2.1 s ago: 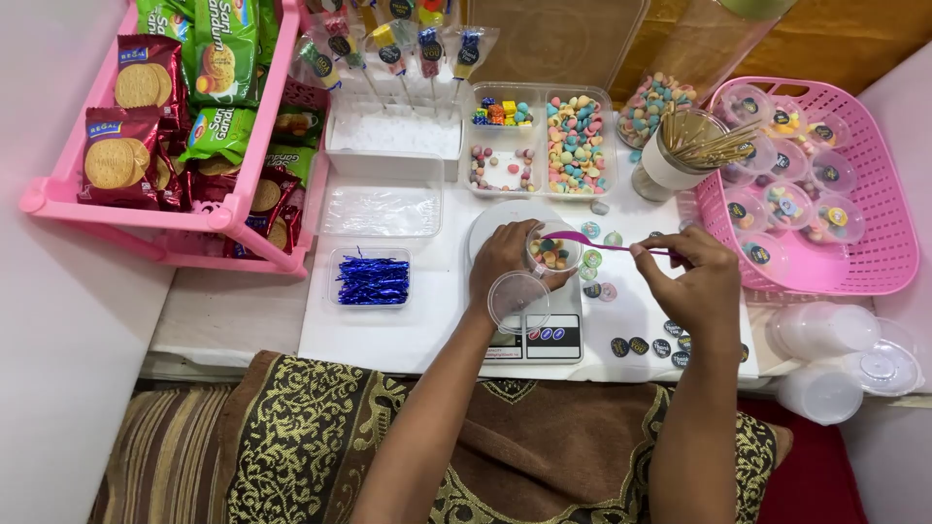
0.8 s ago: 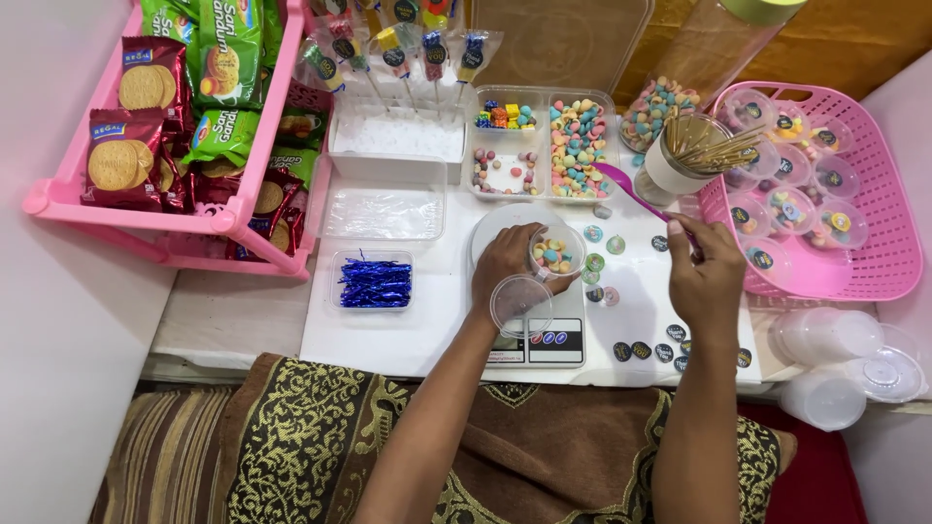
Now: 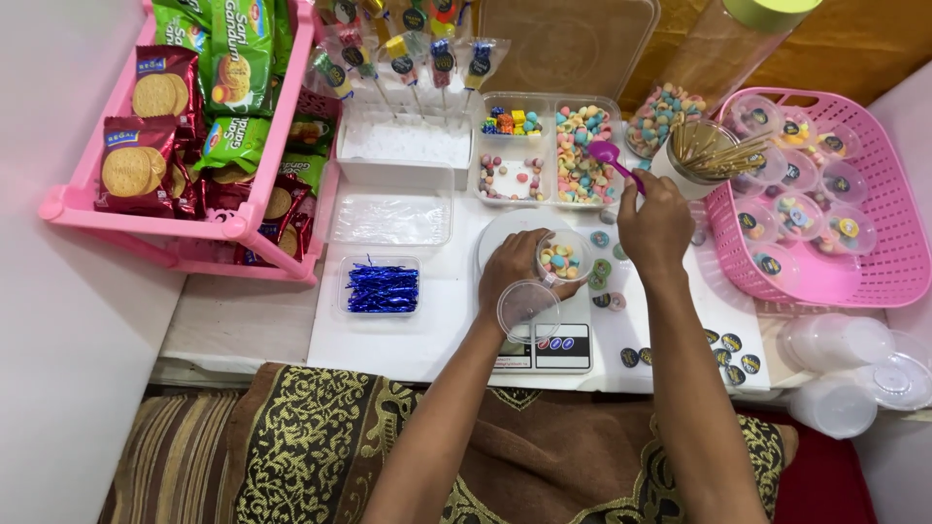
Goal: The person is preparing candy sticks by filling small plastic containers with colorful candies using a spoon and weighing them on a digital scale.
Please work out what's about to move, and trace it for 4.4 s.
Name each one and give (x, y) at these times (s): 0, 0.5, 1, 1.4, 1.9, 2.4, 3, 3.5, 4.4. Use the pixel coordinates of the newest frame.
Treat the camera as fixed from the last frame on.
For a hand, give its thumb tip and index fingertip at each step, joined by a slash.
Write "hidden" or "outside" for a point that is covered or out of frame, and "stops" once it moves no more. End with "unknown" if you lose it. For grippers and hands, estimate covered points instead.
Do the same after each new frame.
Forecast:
purple plastic spoon: (622, 169) (596, 169) (615, 162) (619, 174) (619, 173) (627, 175) (628, 236) (608, 257) (618, 254)
right hand: (630, 185)/(635, 175) (606, 180)/(607, 175) (625, 184)/(628, 184) (638, 179)/(630, 190) (643, 182)/(623, 195) (651, 190)/(630, 201) (667, 241)/(667, 263) (649, 258)/(641, 260) (657, 256)/(652, 251)

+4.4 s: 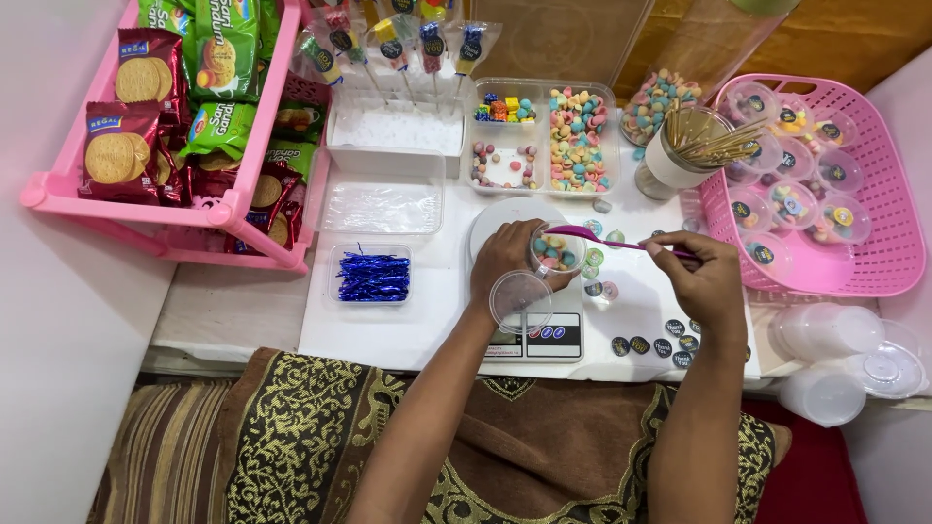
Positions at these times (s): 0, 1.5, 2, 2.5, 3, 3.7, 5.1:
purple plastic spoon: (612, 243) (605, 258) (641, 205) (603, 138) (606, 158) (614, 162) (607, 241)
right hand: (650, 245)/(645, 240) (640, 256)/(637, 250) (676, 220)/(666, 216) (614, 155)/(611, 145) (618, 174)/(619, 164) (637, 170)/(620, 174) (650, 241)/(640, 242)

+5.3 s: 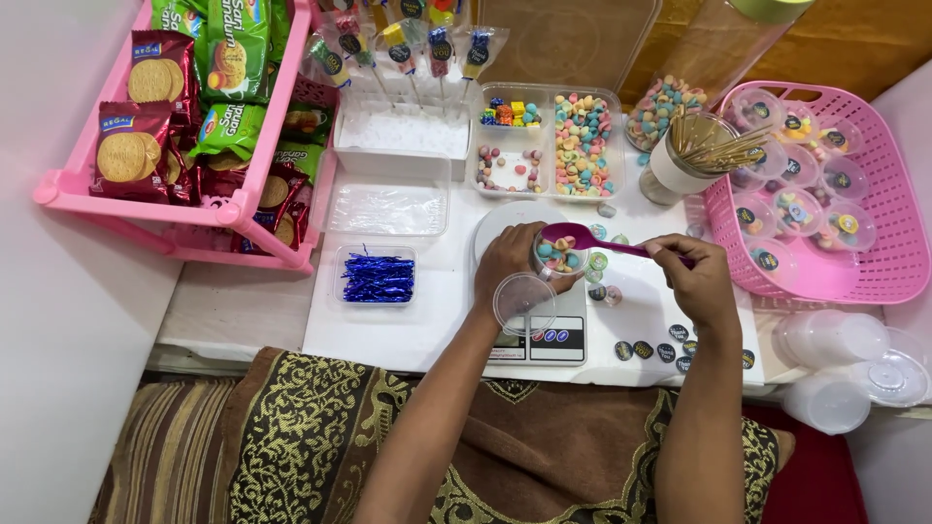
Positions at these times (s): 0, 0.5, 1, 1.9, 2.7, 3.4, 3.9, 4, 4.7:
purple plastic spoon: (612, 246) (613, 246) (621, 263) (601, 190) (594, 118) (608, 146) (608, 168) (608, 168) (623, 169)
right hand: (653, 247)/(644, 248) (654, 246)/(653, 245) (647, 269)/(650, 251) (619, 202)/(614, 195) (600, 130)/(600, 118) (613, 163)/(613, 157) (625, 181)/(617, 183) (626, 177)/(616, 177) (640, 185)/(629, 180)

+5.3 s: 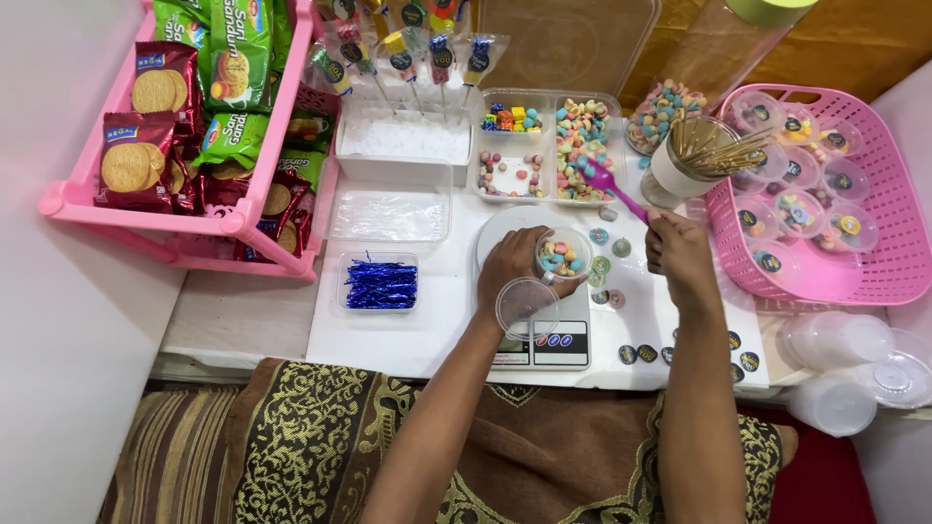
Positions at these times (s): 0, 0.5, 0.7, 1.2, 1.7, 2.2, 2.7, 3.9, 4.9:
purple plastic spoon: (625, 199) (616, 248) (613, 248) (607, 255) (610, 253) (623, 258) (623, 269) (625, 193) (617, 181)
right hand: (653, 215)/(636, 221) (652, 253)/(641, 254) (646, 256)/(637, 250) (636, 261)/(632, 251) (639, 262)/(638, 253) (654, 263)/(652, 255) (650, 270)/(648, 261) (645, 205)/(640, 208) (638, 188)/(623, 200)

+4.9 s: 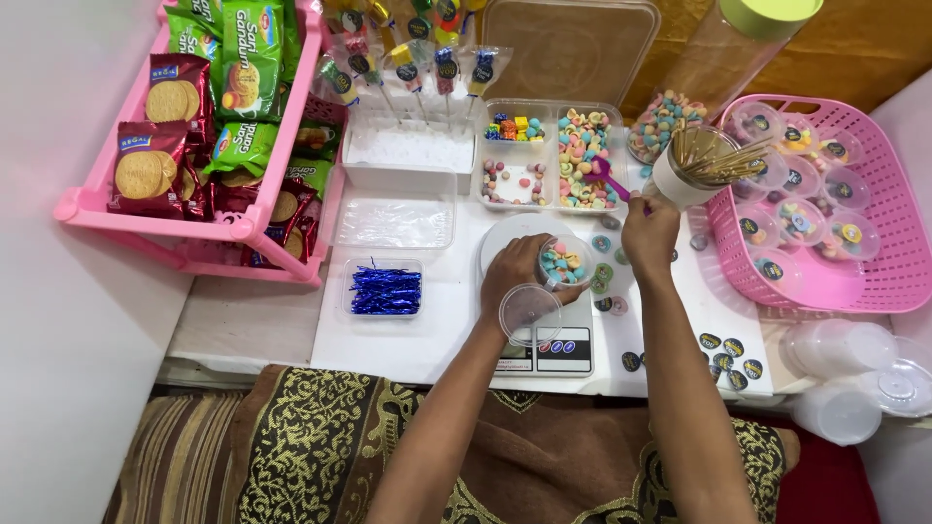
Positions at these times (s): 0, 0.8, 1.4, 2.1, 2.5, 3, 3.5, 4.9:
purple plastic spoon: (619, 189) (621, 210) (617, 250) (620, 254) (661, 235) (659, 241) (643, 246) (647, 250)
right hand: (640, 196)/(624, 207) (655, 224)/(651, 241) (657, 252)/(649, 256) (656, 255)/(654, 257) (701, 241)/(692, 246) (685, 258)/(681, 267) (657, 277)/(666, 278) (571, 262)/(569, 263)

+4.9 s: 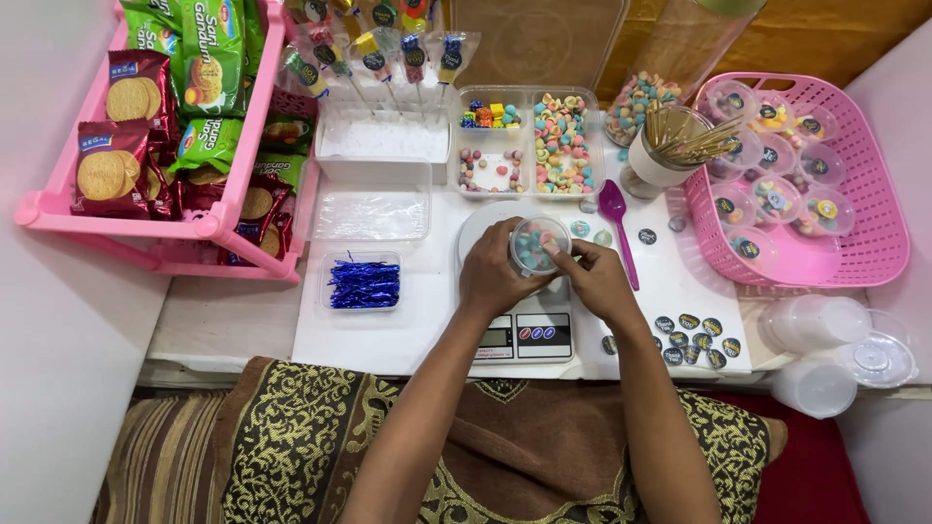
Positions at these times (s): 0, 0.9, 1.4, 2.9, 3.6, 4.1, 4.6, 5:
small clear candy cup with hinged lid: (539, 246) (532, 257) (530, 264) (536, 256) stops
left hand: (560, 270)/(523, 222) (508, 235)/(519, 242) (522, 243)/(527, 246) (512, 233)/(523, 242) stops
right hand: (548, 248)/(547, 249) (550, 242)/(542, 233) (545, 230)/(549, 251) (560, 225)/(546, 232) (647, 239)/(661, 245) (641, 241)/(658, 233) (640, 245)/(647, 238) (645, 241)/(648, 234)

